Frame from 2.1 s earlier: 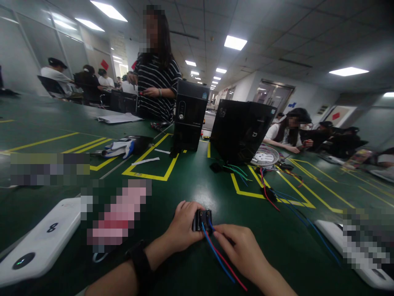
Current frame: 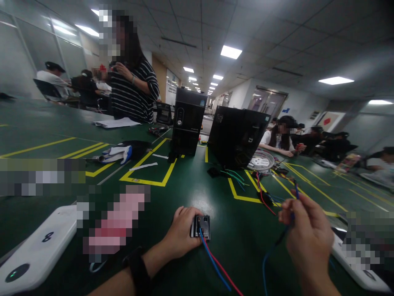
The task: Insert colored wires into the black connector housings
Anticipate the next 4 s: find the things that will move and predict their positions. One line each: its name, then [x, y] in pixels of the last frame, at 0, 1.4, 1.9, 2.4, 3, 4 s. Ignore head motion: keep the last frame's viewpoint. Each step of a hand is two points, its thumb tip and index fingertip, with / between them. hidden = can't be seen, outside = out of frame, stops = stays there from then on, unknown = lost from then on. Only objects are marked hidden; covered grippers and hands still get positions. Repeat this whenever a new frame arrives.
blue wire with dark terminal: [277, 243] hidden hidden hidden [245, 190] [245, 190]
red wire: [223, 269] [223, 269] [223, 269] [223, 269] [226, 267] [207, 237]
right hand: [293, 200]/[294, 191] [220, 174]/[221, 171] unknown

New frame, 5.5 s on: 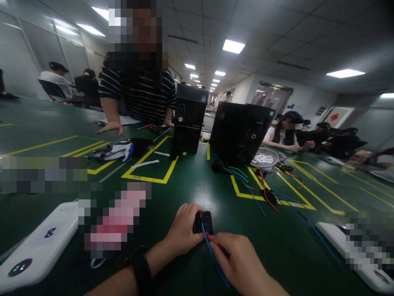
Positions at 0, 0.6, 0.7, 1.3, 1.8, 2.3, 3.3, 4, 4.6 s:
red wire: [210, 237] [210, 237] [210, 238] [213, 235] [213, 240] [278, 207] [222, 159] hidden hidden
right hand: [214, 244]/[210, 254] [217, 243]/[212, 251] [215, 245]/[210, 254] [220, 237]/[217, 249] [221, 246]/[219, 255] [275, 210]/[272, 198] [224, 159]/[227, 159] [218, 164]/[219, 162] [216, 165]/[218, 163]

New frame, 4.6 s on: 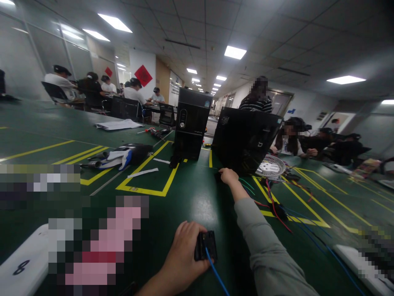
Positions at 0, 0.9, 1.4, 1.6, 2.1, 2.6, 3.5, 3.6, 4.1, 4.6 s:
black connector housing: [206, 246] [204, 257] [206, 258] [206, 257] [206, 259] stops
blue wire: [217, 275] [216, 261] [221, 268] [227, 256] [214, 256] [212, 256] [219, 253] [220, 251] [217, 259] [212, 258]
left hand: [208, 259]/[207, 239] [212, 259]/[207, 240] [211, 260]/[208, 240] [211, 260]/[209, 241] [211, 260]/[209, 242] [210, 261]/[209, 243] [212, 265]/[209, 242] stops
right hand: [220, 175]/[221, 172] [216, 284]/[214, 274] [218, 281]/[208, 272] [227, 271]/[217, 262] [225, 281]/[212, 270] [222, 280]/[210, 267] [233, 271]/[221, 262] [233, 269]/[222, 258] [232, 276]/[219, 267] [224, 283]/[213, 269]

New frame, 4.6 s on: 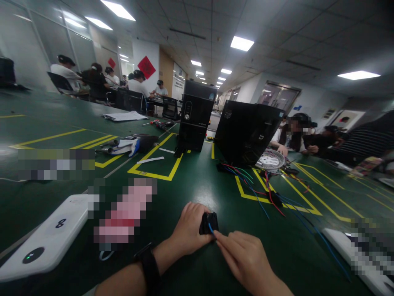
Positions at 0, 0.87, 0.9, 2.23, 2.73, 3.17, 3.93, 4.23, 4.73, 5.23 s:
black connector housing: [209, 224] [208, 220] [208, 220] [205, 186] [209, 173] stops
black connector housing: [222, 168] [222, 168] [222, 168] [222, 168] [222, 168] [222, 168] [219, 188] [218, 204] [210, 225] [210, 222]
blue wire: [212, 231] [285, 232] [287, 236] hidden hidden hidden [317, 273] stops
green wire: [244, 172] [244, 172] [244, 172] [244, 172] [244, 172] [248, 169] [256, 163] [238, 207] [223, 239] [217, 240]
yellow-green wire: [244, 177] [244, 177] [244, 177] [244, 177] hidden hidden [253, 166] [235, 214] [225, 253] [227, 257]
left hand: [212, 234]/[211, 218] [212, 231]/[209, 213] [212, 231]/[209, 213] [204, 206]/[201, 193] [204, 206]/[203, 195] [205, 206]/[204, 196] [207, 208]/[206, 198] [214, 225]/[208, 200] [211, 233]/[213, 217] [207, 231]/[213, 215]
right hand: [223, 244]/[213, 235] [285, 236]/[281, 230] [286, 239]/[283, 234] [206, 194]/[204, 179] [208, 175]/[209, 166] unknown

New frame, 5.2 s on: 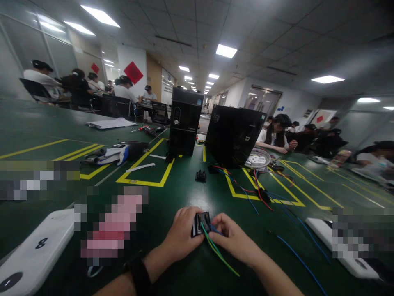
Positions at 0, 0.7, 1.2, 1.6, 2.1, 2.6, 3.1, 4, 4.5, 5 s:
short blue wire: [215, 229] [214, 228] [214, 228] [214, 228] [211, 227] [214, 224] [215, 223] [214, 222] [218, 222] [265, 193]
green wire: [211, 241] [209, 236] [218, 247] [218, 246] [212, 238] [218, 248] [219, 250] [216, 244] [219, 247] [220, 248]
right hand: [208, 234]/[212, 227] [211, 229]/[208, 231] [217, 226]/[214, 233] [216, 228]/[213, 236] [214, 229]/[209, 234] [217, 225]/[213, 230] [220, 225]/[216, 229] [219, 226]/[215, 230] [223, 224]/[219, 227] [265, 198]/[267, 189]

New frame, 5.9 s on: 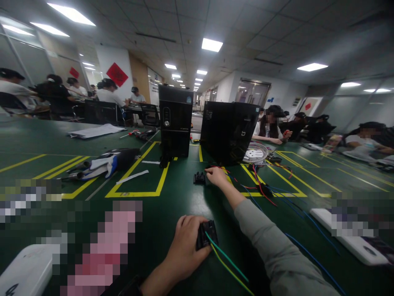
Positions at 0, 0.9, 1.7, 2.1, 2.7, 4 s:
green wire: [227, 257] [227, 258] [212, 242] [209, 238] [211, 235] [213, 236]
yellow-green wire: [229, 270] [230, 270] [237, 275] [229, 267] [218, 256] [229, 275]

